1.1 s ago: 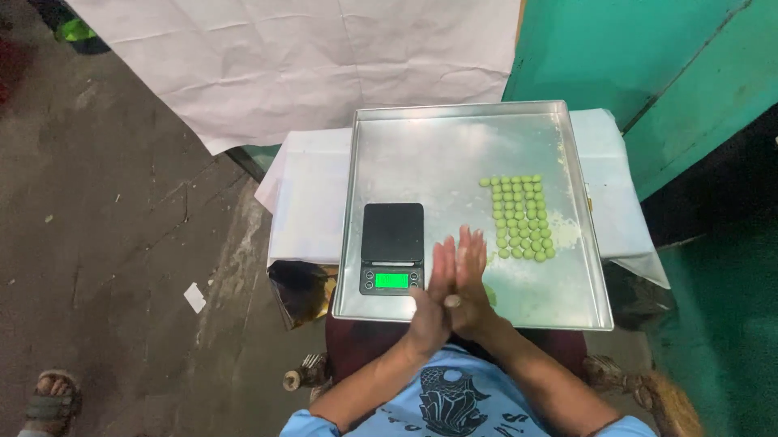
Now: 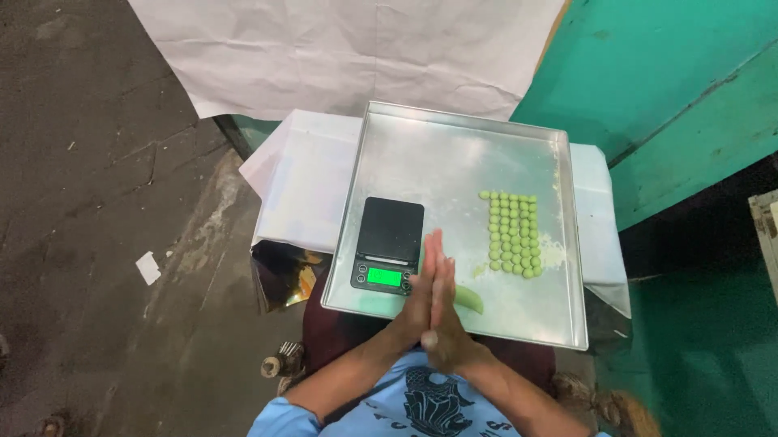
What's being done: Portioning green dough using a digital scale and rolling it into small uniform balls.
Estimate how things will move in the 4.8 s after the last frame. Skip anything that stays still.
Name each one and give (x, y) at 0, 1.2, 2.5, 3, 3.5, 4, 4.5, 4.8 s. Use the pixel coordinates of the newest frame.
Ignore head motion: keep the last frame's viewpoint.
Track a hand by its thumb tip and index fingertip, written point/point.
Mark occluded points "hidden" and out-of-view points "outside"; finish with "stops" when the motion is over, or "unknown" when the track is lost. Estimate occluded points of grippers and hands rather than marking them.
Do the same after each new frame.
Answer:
left hand: (414, 283)/(429, 238) (423, 296)/(442, 249) (425, 282)/(440, 246) (434, 285)/(449, 249) (444, 290)/(457, 250) (439, 292)/(453, 248) (430, 299)/(447, 247) (408, 279)/(420, 235)
right hand: (432, 332)/(444, 271) (450, 312)/(489, 253) (433, 338)/(450, 258) (447, 332)/(469, 258) (447, 302)/(473, 256) (456, 295)/(480, 252) (442, 308)/(465, 251) (430, 340)/(440, 263)

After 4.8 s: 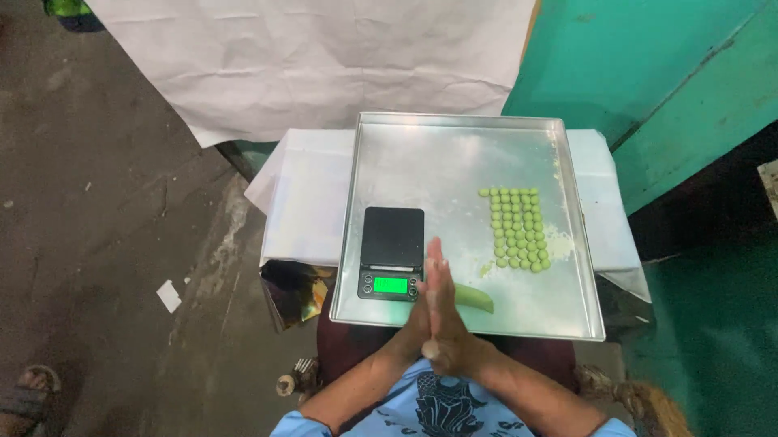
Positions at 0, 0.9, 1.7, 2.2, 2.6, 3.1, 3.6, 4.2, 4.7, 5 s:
left hand: (407, 287)/(418, 241) (416, 287)/(419, 241) (433, 304)/(446, 256) (408, 304)/(428, 251) (422, 302)/(438, 255) (420, 299)/(436, 253) (418, 296)/(434, 250) (409, 295)/(429, 246) (413, 301)/(432, 249) (429, 298)/(433, 251)
right hand: (431, 347)/(435, 268) (435, 338)/(428, 285) (467, 299)/(476, 250) (451, 304)/(462, 259) (451, 311)/(461, 241) (450, 306)/(460, 243) (455, 305)/(467, 251) (448, 297)/(466, 253) (445, 294)/(460, 248) (435, 322)/(445, 273)

